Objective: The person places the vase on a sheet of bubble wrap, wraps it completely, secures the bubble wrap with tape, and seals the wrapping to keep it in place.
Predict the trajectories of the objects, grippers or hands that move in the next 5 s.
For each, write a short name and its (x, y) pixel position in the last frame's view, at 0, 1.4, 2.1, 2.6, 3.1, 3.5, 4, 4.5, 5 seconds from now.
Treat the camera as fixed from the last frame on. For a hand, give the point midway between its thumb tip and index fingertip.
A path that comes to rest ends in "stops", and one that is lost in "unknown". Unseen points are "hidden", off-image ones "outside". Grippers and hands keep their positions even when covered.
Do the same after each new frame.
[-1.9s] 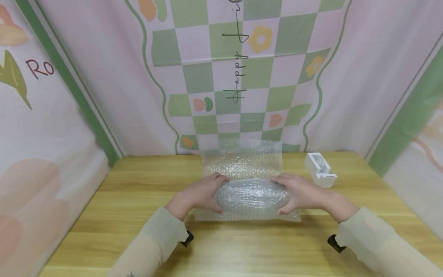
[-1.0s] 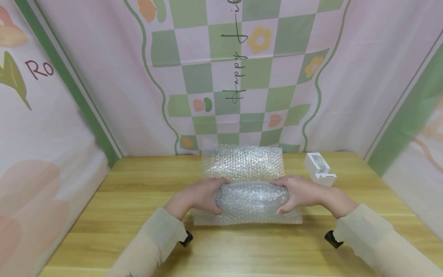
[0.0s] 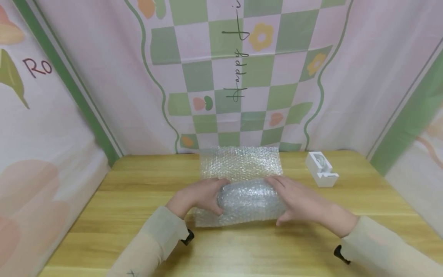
left hand: (235, 197) (239, 199) (240, 199) (239, 200) (240, 201) (240, 203) (244, 201) (242, 202) (242, 199)

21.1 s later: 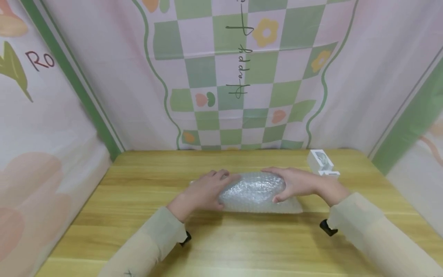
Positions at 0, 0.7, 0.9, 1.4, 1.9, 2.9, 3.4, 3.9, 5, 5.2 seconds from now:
right hand: (276, 185) (273, 192) (274, 195) (274, 192) (276, 192) (273, 189) (270, 194) (269, 193) (270, 190) (270, 188)

